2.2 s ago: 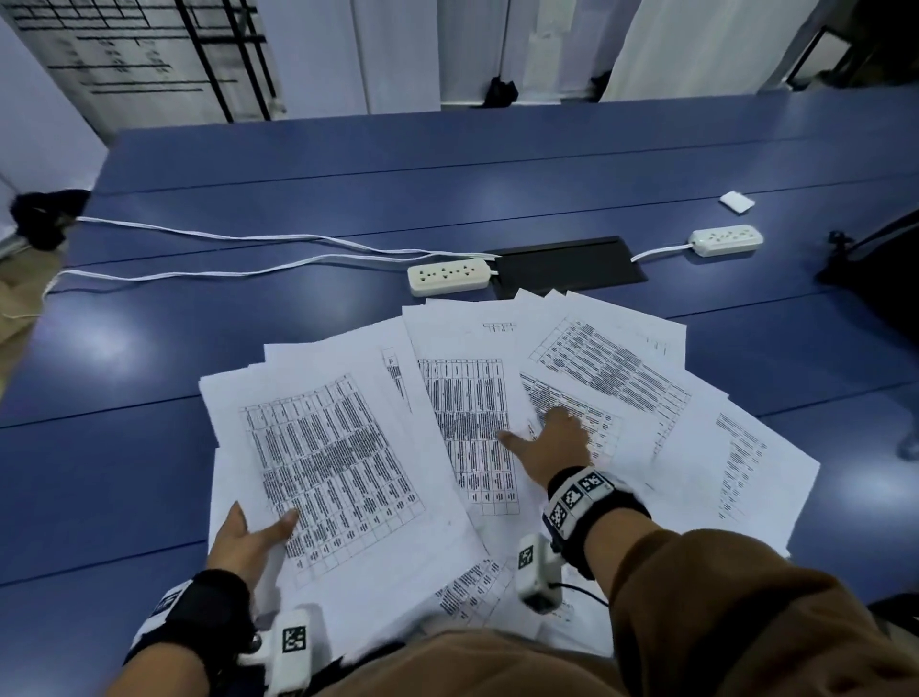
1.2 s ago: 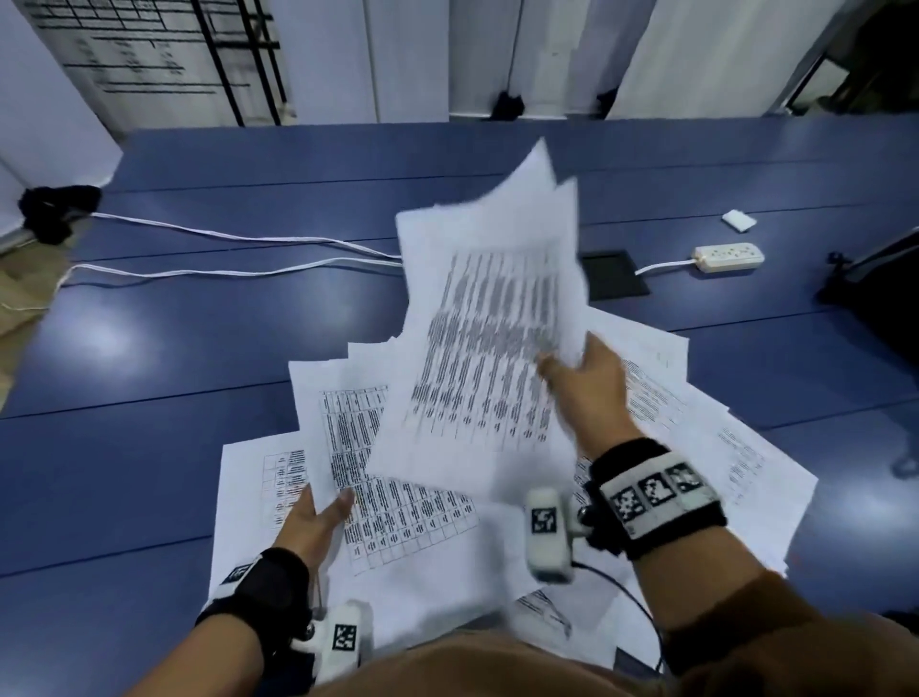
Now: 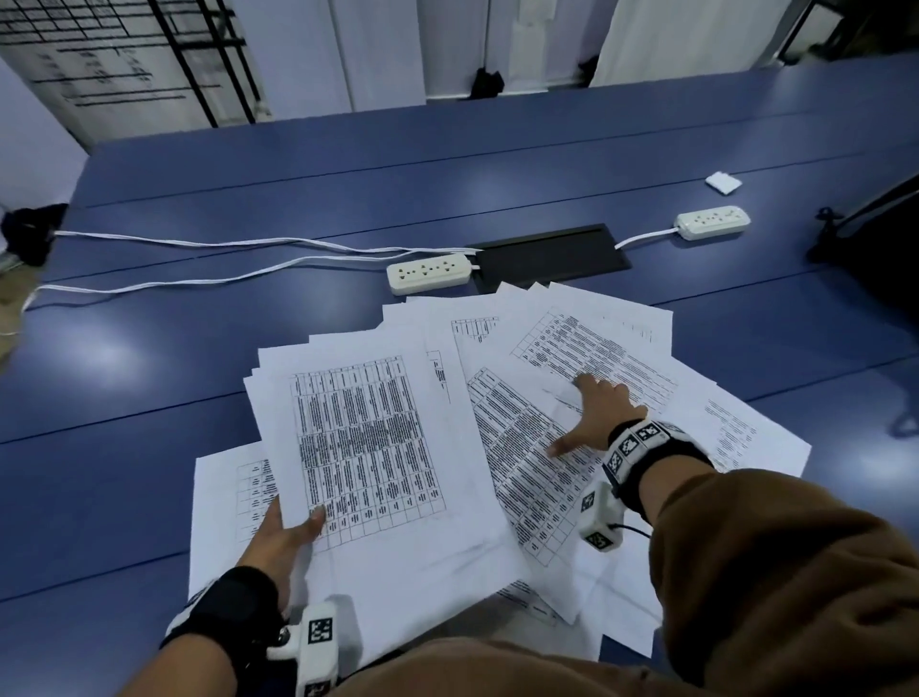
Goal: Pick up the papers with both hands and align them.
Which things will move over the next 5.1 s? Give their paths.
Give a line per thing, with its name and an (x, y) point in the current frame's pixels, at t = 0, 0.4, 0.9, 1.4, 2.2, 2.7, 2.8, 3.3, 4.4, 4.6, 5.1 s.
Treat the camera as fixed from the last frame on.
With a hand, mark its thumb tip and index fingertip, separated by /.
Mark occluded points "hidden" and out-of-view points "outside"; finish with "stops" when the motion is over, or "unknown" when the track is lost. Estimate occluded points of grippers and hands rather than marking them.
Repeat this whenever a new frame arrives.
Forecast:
stack of printed papers: (381, 467) (369, 461) (369, 494) (400, 502) (395, 490) (385, 486) (378, 485) (329, 496) (375, 485) stops
few printed table sheets: (524, 460) (520, 427) (477, 376) hidden hidden hidden hidden hidden hidden hidden hidden
printed table sheet: (596, 359) (596, 359) (596, 359) (596, 359) (541, 392) hidden hidden hidden hidden hidden hidden
printed sheet marked 7: hidden hidden hidden hidden hidden hidden hidden (458, 462) (468, 416) (469, 407) hidden
left hand: (326, 510)/(313, 483) (317, 509)/(306, 484) (330, 506)/(315, 481) (366, 519)/(326, 477) (348, 506)/(316, 480) (342, 525)/(325, 484) (322, 526)/(301, 482) (265, 542)/(240, 502) (344, 511)/(323, 491) (338, 509)/(321, 494) (343, 511)/(304, 488)
right hand: (544, 450)/(574, 385) (565, 398)/(562, 391) (564, 356)/(561, 346) (465, 456)/(471, 444) (524, 455)/(506, 440) (410, 484)/(415, 463) (500, 433)/(503, 415) (478, 451)/(505, 427) (456, 436)/(472, 436) (498, 465)/(503, 453) (529, 470)/(553, 437)

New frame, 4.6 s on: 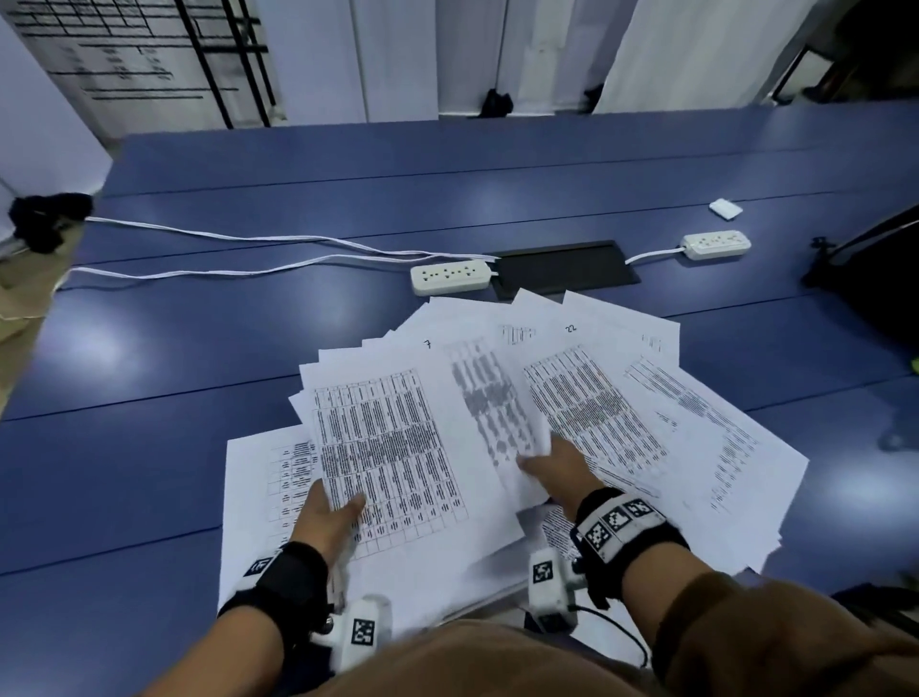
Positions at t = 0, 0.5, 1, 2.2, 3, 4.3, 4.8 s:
stack of printed papers: (395, 471) (395, 476) (361, 474) (367, 475) (362, 480) (369, 487) (421, 476)
printed sheets marked 22: (592, 410) (582, 407) (567, 438) (587, 462) (582, 469) (503, 393) hidden
left hand: (362, 494)/(344, 480) (368, 496)/(327, 474) (333, 513)/(319, 485) (342, 504)/(314, 479) (333, 515)/(306, 486) (320, 471)/(307, 469) (346, 493)/(322, 477)
right hand: (518, 458)/(521, 447) (546, 463)/(569, 434) (609, 426)/(624, 427) (615, 453)/(639, 410) (607, 454)/(640, 400) (551, 385)/(562, 356) (487, 403)/(504, 417)

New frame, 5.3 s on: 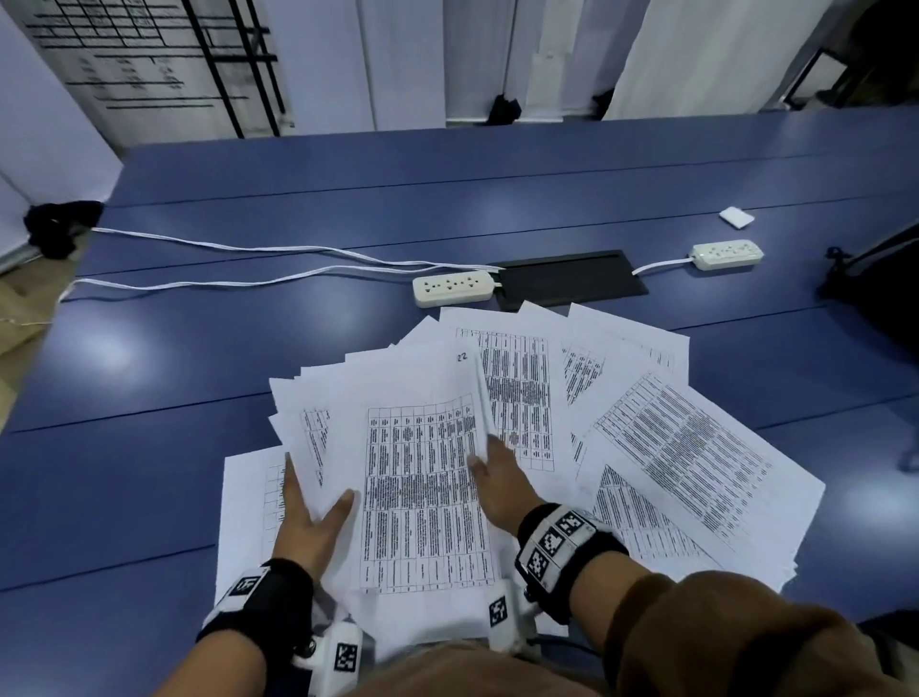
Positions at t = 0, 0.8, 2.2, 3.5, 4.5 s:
stack of printed papers: (416, 492) (413, 486) (382, 491) (377, 491) (419, 484)
bunch of printed sheets: (686, 453) (712, 451) (582, 374) (523, 386) hidden
left hand: (352, 489)/(293, 452) (355, 508)/(325, 488) (328, 507)/(299, 491) (328, 516)/(301, 489) (321, 501)/(312, 486)
right hand: (470, 453)/(482, 440) (633, 466)/(650, 439) (617, 370)/(632, 380) (550, 410)/(565, 405) (475, 502)/(498, 463)

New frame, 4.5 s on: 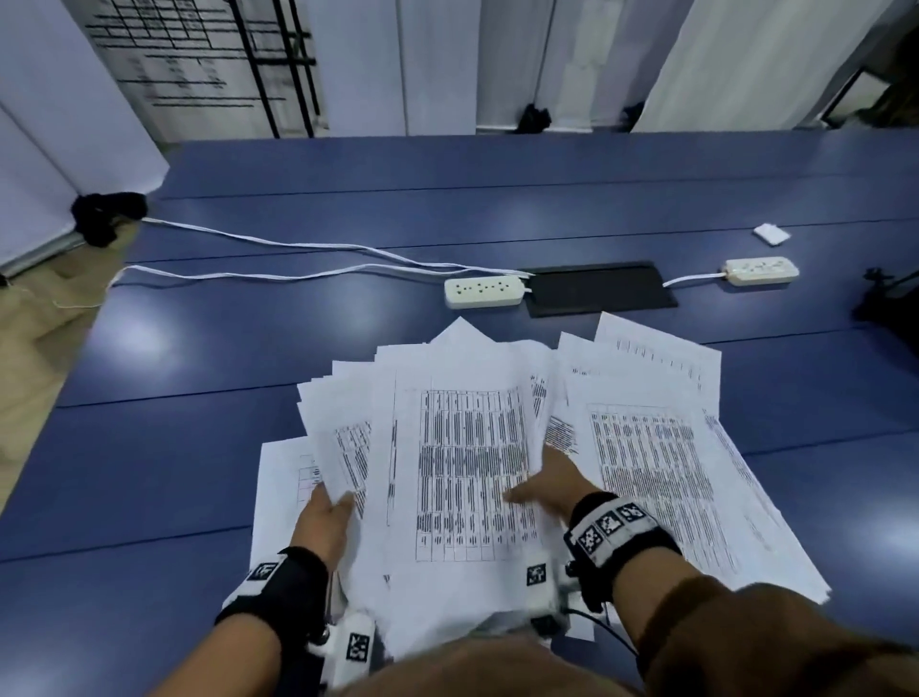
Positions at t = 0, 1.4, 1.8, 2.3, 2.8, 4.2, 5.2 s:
stack of printed papers: (445, 481) (492, 311) (504, 363) (505, 359) (504, 354) (473, 350) (456, 486)
bunch of printed sheets: (661, 481) (661, 481) (661, 481) (661, 481) (661, 481) (661, 481) (685, 467)
left hand: (350, 492)/(341, 477) (412, 378)/(395, 357) (455, 385)/(425, 340) (456, 361)/(423, 302) (470, 370)/(446, 327) (434, 399)/(429, 398) (438, 505)/(388, 490)
right hand: (500, 503)/(523, 466) (545, 369)/(566, 345) (549, 395)/(578, 386) (554, 377)/(568, 340) (542, 386)/(554, 342) (579, 375)/(583, 365) (746, 463)/(753, 458)

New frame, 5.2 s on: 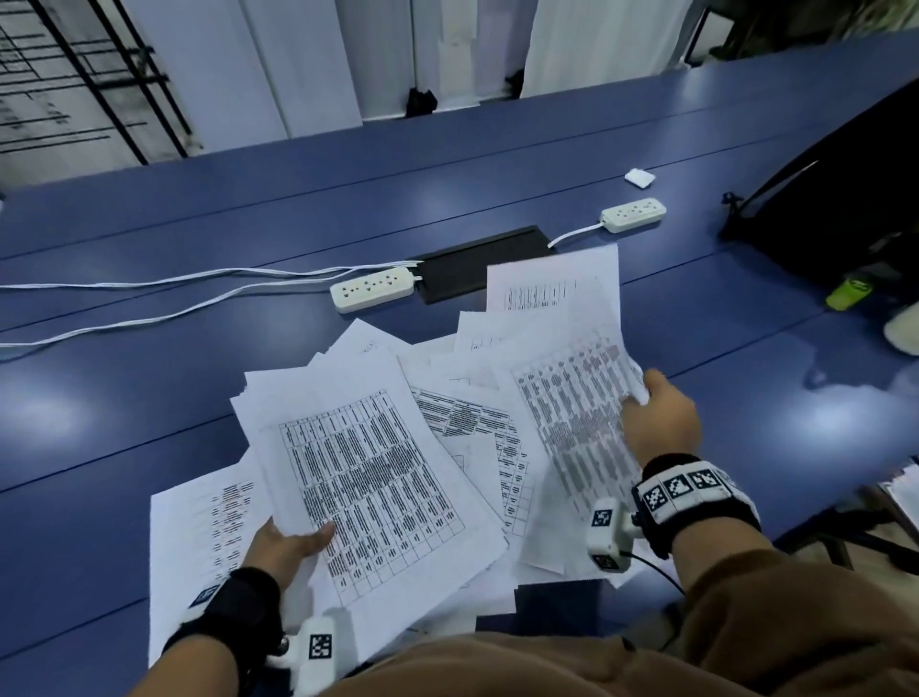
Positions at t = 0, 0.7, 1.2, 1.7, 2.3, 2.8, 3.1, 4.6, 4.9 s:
stack of printed papers: (370, 492) (365, 499) (390, 491) (393, 482) (379, 461) (384, 487) (391, 491) (263, 535) (309, 525)
bunch of printed sheets: (574, 417) (511, 265) (444, 482) (457, 452) (384, 421) (385, 479) (393, 485) hidden hidden
loose printed sheets: hidden hidden hidden hidden hidden hidden hidden (437, 525) (445, 493)
left hand: (348, 517)/(304, 514) (331, 533)/(273, 461) (287, 481)/(304, 496) (293, 490)/(302, 497) (290, 485)/(301, 493) (285, 496)/(298, 483) (280, 487)/(290, 480) (211, 588)/(183, 563) (252, 565)/(223, 536)
right hand: (632, 399)/(637, 392) (583, 265)/(599, 236) (473, 452)/(481, 431) (491, 416)/(512, 408) (434, 414)/(440, 395) (439, 452)/(438, 434) (439, 446)/(441, 425) (439, 442)/(479, 420) (444, 415)/(449, 401)

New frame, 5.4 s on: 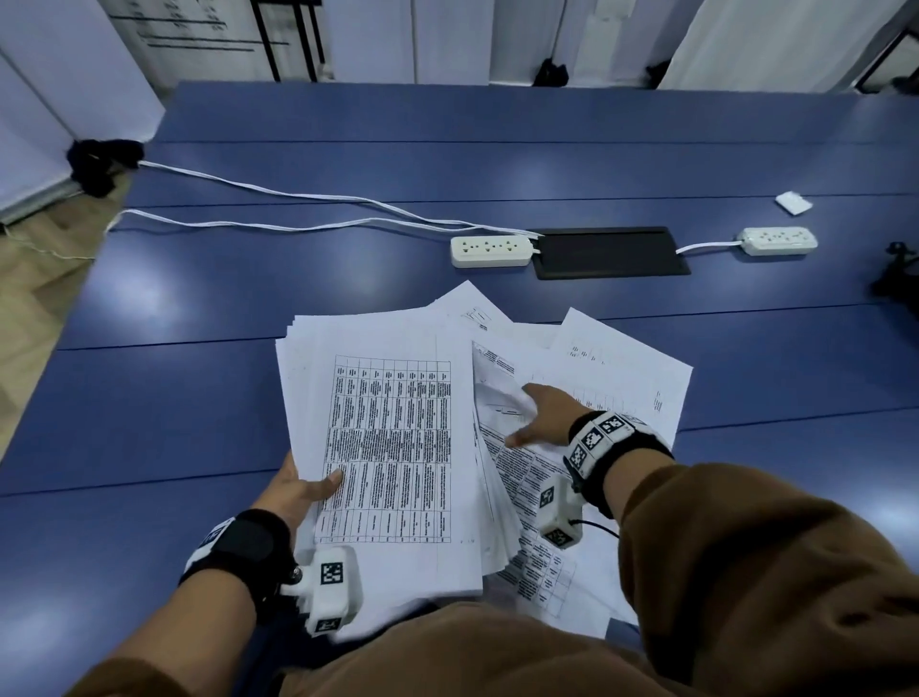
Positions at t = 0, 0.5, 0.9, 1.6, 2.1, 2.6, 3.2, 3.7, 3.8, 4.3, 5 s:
stack of printed papers: (395, 457) (360, 438) (383, 444) (424, 450) (412, 444) (341, 434) (351, 436) (349, 439) (349, 438) (344, 437) (329, 431)
loose printed sheets: (524, 460) (552, 353) (530, 337) hidden hidden hidden hidden hidden hidden hidden hidden
printed sheets marked 30: (625, 381) (625, 381) (625, 381) (625, 381) (625, 381) (578, 459) (571, 431) (536, 450) (536, 448) (564, 440) (607, 417)
left hand: (342, 477)/(323, 444) (319, 474)/(299, 441) (343, 458)/(324, 434) (354, 458)/(336, 439) (371, 466)/(334, 435) (309, 470)/(276, 446) (314, 469)/(284, 445) (313, 469)/(285, 447) (311, 468)/(286, 445) (307, 464)/(279, 452) (294, 469)/(273, 453)
right hand: (502, 434)/(521, 400) (625, 331)/(629, 314) (600, 323)/(605, 313) (537, 407)/(543, 426) (516, 461)/(503, 452) (614, 450)/(674, 456) (631, 387)/(628, 386) (536, 421)/(572, 374) (537, 419)/(574, 375) (597, 400)/(619, 411) (665, 365)/(671, 359)

